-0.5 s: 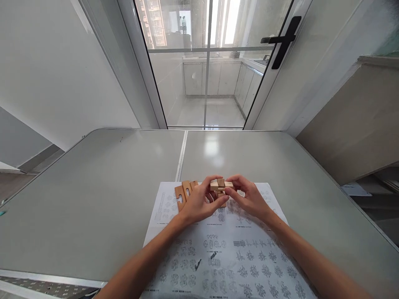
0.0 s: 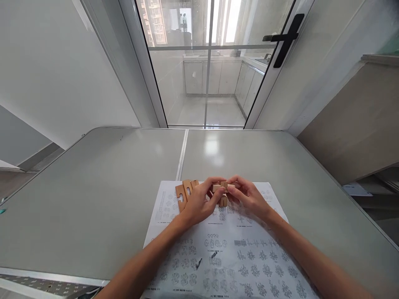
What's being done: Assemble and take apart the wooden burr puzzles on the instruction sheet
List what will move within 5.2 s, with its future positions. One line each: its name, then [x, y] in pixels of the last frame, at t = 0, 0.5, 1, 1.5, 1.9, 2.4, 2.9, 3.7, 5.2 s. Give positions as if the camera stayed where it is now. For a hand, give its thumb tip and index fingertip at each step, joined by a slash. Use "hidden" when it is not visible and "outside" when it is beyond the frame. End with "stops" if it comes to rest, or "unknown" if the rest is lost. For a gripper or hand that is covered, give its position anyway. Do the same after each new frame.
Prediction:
small light wooden cross burr puzzle: [220, 188] [215, 177] [206, 173] [203, 172] [213, 179] [216, 180] [220, 182] [221, 186] [230, 181]
small notched wooden bar: [223, 201] [223, 201] [222, 192] [224, 175] [224, 179] [226, 180] [227, 182] [224, 189] hidden
left hand: [223, 188]/[227, 182] [228, 192]/[217, 172] [219, 181]/[206, 166] [215, 178]/[203, 166] [228, 192]/[216, 174] [228, 196]/[216, 173] [228, 198]/[219, 176] [230, 197]/[223, 177] [227, 199]/[218, 170]
right hand: [228, 186]/[228, 192] [229, 182]/[228, 179] [220, 195]/[219, 188] [231, 180]/[223, 177] [224, 186]/[225, 187] [226, 185]/[219, 183] [234, 173]/[217, 181] [226, 190]/[215, 182] [237, 174]/[235, 181]

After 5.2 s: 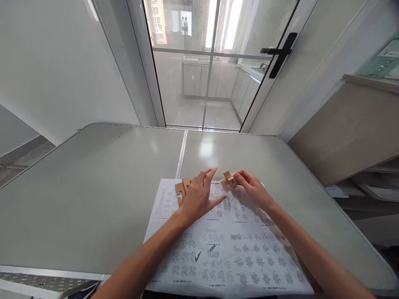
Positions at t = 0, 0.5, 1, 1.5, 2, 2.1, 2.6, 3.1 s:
small light wooden cross burr puzzle: [229, 179] [255, 184] [260, 186] stops
set of flat brown slotted wooden puzzle pieces: [183, 189] [183, 189] [190, 190] [194, 189] [211, 194] [215, 198] stops
left hand: [226, 197]/[218, 169] [219, 199]/[217, 179] [195, 208]/[188, 179] [199, 203]/[196, 178] [215, 211]/[219, 185] [219, 216]/[224, 187] [212, 216]/[213, 187] [209, 216]/[211, 187]
right hand: [235, 173]/[232, 180] [263, 180]/[262, 186] [272, 214]/[269, 205] [269, 231]/[263, 228] [270, 229]/[265, 228] [271, 229]/[265, 228] [272, 228]/[267, 228] [267, 228]/[261, 228]

